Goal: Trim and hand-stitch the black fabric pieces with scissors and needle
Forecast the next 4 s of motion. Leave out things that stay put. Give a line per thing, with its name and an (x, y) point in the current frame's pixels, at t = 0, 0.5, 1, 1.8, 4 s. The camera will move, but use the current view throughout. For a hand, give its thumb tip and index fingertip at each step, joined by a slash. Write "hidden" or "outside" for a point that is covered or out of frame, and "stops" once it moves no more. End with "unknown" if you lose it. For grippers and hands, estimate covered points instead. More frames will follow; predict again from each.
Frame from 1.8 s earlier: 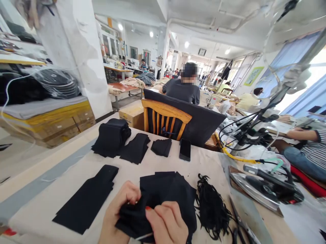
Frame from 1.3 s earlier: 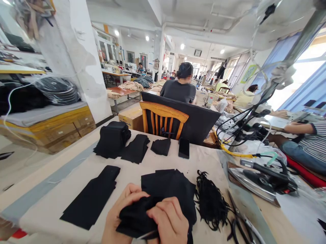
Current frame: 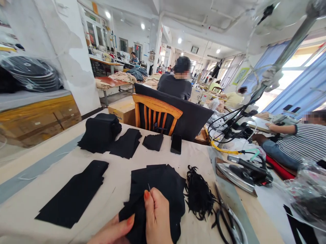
black fabric piece: (137, 218) (139, 224) (132, 213) (128, 210) (134, 230)
metal needle awl: (149, 188) (149, 203) (142, 215) (137, 235) hidden
right hand: (149, 194)/(149, 211) (152, 202)/(147, 205) (148, 214)/(140, 219) (141, 220)/(133, 220) (151, 199)/(145, 207)

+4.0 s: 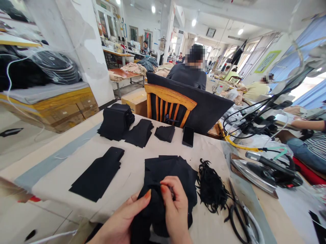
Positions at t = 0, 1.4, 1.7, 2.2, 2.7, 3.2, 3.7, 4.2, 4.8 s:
black fabric piece: (151, 213) (144, 212) (153, 204) (146, 208) (145, 202) (140, 205) (135, 207) (129, 215) (125, 219)
metal needle awl: hidden (171, 185) (178, 181) (166, 189) (167, 189) (168, 189) (158, 193) (157, 192) (142, 202)
right hand: (166, 187)/(160, 194) (156, 191)/(159, 185) (163, 182)/(161, 187) (152, 187)/(155, 199) (155, 182)/(152, 190) (151, 192)/(156, 201) (143, 191)/(144, 195) (146, 197)/(143, 198) (152, 202)/(150, 208)

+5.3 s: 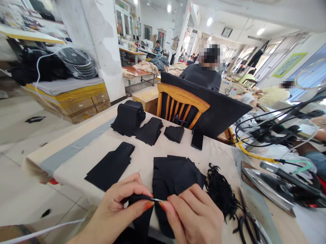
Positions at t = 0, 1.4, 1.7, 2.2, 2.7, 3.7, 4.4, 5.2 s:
metal needle awl: (158, 200) (154, 197) (170, 184) (163, 192) (157, 197) (156, 199) (156, 201) (153, 203)
left hand: (151, 198)/(153, 203) (150, 196)/(147, 206) (150, 196)/(148, 201) (148, 188)/(149, 193) (149, 197)/(150, 202) (147, 198)/(151, 205) (146, 199)/(151, 207) (148, 200)/(144, 213)
right hand: (167, 201)/(167, 207) (161, 197)/(159, 223) (174, 188)/(169, 203) (151, 198)/(156, 212) (174, 196)/(166, 207) (168, 198)/(167, 209) (165, 198)/(171, 214) (160, 203)/(158, 226)

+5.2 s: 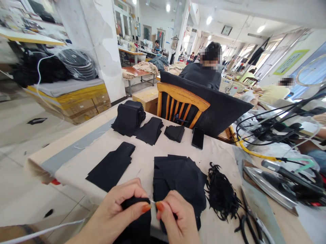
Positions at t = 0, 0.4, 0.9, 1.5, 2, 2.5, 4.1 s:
black fabric piece: (138, 218) (148, 201) (155, 210) (153, 220) (162, 226) (199, 232) (197, 231)
metal needle awl: (154, 202) (154, 204) (171, 189) (171, 187) (180, 190) hidden hidden
left hand: (148, 199)/(144, 212) (146, 197)/(153, 204) (157, 191)/(157, 192) (161, 197)/(159, 210) (167, 202)/(167, 213) (206, 211)/(204, 216) (203, 212)/(202, 227)
right hand: (161, 202)/(158, 225) (161, 199)/(156, 228) (160, 193)/(162, 203) (163, 188)/(164, 201) (173, 193)/(176, 206) (250, 216)/(250, 226) unknown

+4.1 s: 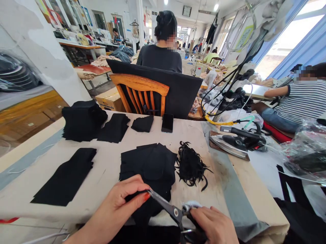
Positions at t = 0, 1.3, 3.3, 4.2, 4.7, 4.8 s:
black fabric piece: (142, 210) (117, 220) (95, 220) (101, 208) (104, 202) (111, 202)
metal needle awl: hidden (144, 203) (120, 206) (119, 192) (118, 185) (119, 186)
left hand: (149, 191)/(150, 204) (120, 199)/(123, 201) (110, 201)/(111, 211) unknown

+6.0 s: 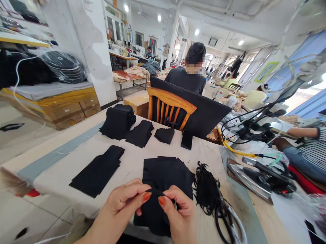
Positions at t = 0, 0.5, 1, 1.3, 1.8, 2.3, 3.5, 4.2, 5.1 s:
black fabric piece: (153, 209) (151, 212) (142, 217) (143, 218) (142, 218) (143, 218) (151, 207) (151, 212) (143, 213)
metal needle awl: (176, 204) (168, 211) (159, 201) (155, 207) (154, 206) (154, 205) hidden hidden (171, 191)
left hand: (151, 193)/(153, 205) (149, 198)/(153, 205) (147, 204)/(151, 209) (145, 206)/(152, 211) (147, 204)/(153, 209) (147, 203)/(152, 214) (150, 202)/(150, 209) (148, 195)/(145, 209) (140, 182)/(137, 203)
right hand: (162, 197)/(159, 203) (155, 206)/(154, 207) (168, 200)/(157, 208) (168, 202)/(164, 212) (164, 202)/(166, 213) (164, 201)/(175, 219) (152, 203)/(152, 209) (157, 202)/(158, 211) (156, 194)/(156, 200)

